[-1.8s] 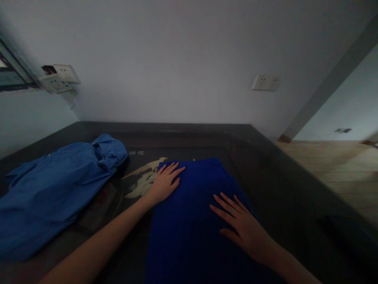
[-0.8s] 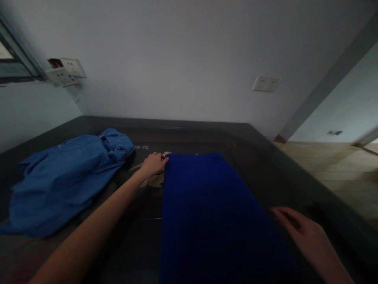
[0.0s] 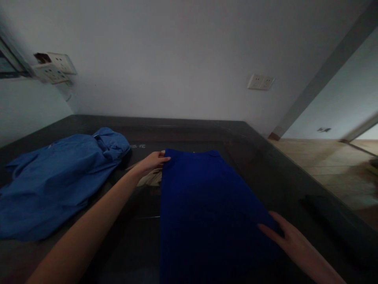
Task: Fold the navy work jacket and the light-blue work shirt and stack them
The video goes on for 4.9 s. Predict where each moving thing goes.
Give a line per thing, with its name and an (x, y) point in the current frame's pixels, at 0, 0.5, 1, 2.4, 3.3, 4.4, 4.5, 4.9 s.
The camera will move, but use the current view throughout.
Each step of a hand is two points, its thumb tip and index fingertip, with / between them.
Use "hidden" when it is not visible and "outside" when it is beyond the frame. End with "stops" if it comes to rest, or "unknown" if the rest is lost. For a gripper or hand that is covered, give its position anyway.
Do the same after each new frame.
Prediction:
navy work jacket: (208, 207) (210, 208) (214, 207) (274, 168) (284, 161) (278, 160) stops
left hand: (172, 159)/(171, 158) (171, 164)/(168, 166) (174, 154)/(175, 155) (234, 138)/(232, 133) (286, 178)/(286, 170) (292, 198)/(299, 186) (292, 197)/(299, 187) unknown
right hand: (258, 222)/(259, 222) (266, 208)/(256, 203) (263, 192)/(243, 206) (307, 169)/(295, 162) (309, 168)/(304, 165) (284, 153)/(283, 149) (282, 156)/(279, 151) (283, 153)/(280, 146)

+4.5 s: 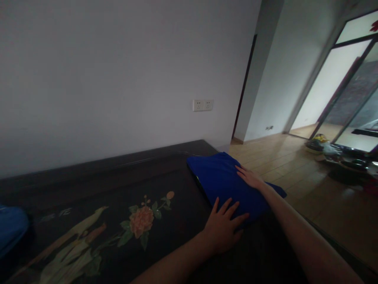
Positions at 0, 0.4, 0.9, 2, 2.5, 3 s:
right hand: (236, 171)/(233, 166) (233, 170)/(231, 162) (214, 164)/(219, 159) (193, 187)/(190, 188) (162, 242)/(157, 237) outside

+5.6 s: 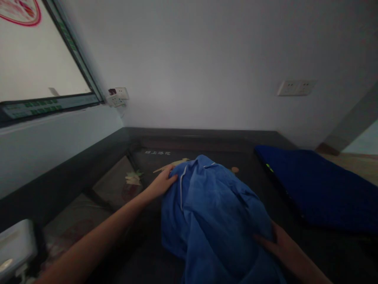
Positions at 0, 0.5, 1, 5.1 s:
light-blue work shirt: (219, 221) (226, 204) (178, 211) (204, 210)
left hand: (178, 175)/(178, 173) (166, 150)/(164, 132) (163, 149)/(167, 132) (180, 171)/(180, 164)
right hand: (253, 228)/(249, 210) (278, 216)/(272, 205) unknown

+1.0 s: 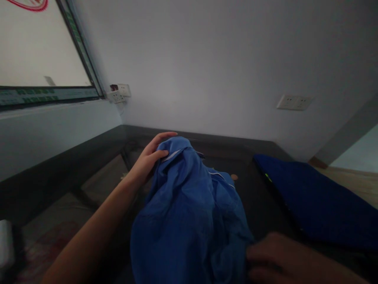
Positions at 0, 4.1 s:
light-blue work shirt: (186, 221) (202, 217)
left hand: (170, 153)/(175, 135) (179, 175)/(180, 168)

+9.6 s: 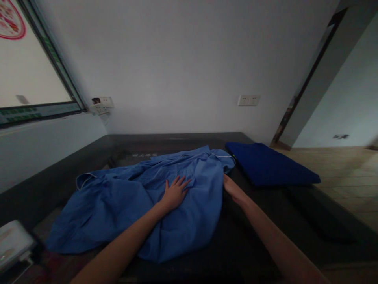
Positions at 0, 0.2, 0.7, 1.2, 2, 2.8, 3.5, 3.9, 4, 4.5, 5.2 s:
light-blue work shirt: (151, 201) (149, 200) (147, 199) (158, 197) (164, 198) (177, 203) (184, 199) (184, 196) (185, 195) (185, 189) (185, 189)
left hand: (188, 189)/(192, 181) (184, 187)/(188, 178) (175, 179)/(180, 174) (172, 180)/(177, 173) (177, 183)/(180, 175) (176, 185)/(179, 174) (167, 163)/(168, 160) (169, 158)/(169, 154) (169, 157)/(170, 153) (171, 153)/(171, 149) (136, 150)/(139, 147)
right hand: (216, 174)/(211, 172) (216, 175)/(214, 170) (221, 191)/(220, 182) (292, 150)/(294, 146) (273, 227)/(267, 216) (293, 198)/(297, 191) (202, 154)/(202, 154) (200, 155)/(202, 153) (200, 153)/(203, 152) (201, 152)/(203, 149) (202, 148)/(203, 146)

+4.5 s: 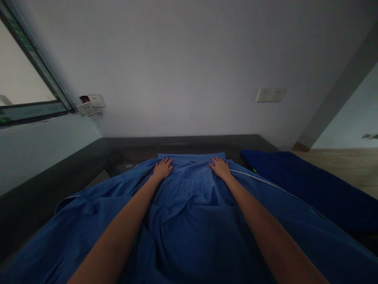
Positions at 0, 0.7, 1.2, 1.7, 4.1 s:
light-blue work shirt: (192, 221) (192, 221) (192, 221) (205, 232) (200, 254)
left hand: (171, 166)/(172, 160) (120, 171)/(126, 164) (45, 233)/(45, 235) (31, 263)/(29, 266) outside
right hand: (210, 164)/(212, 159) (212, 159)/(212, 156) (192, 175)/(187, 174) outside outside

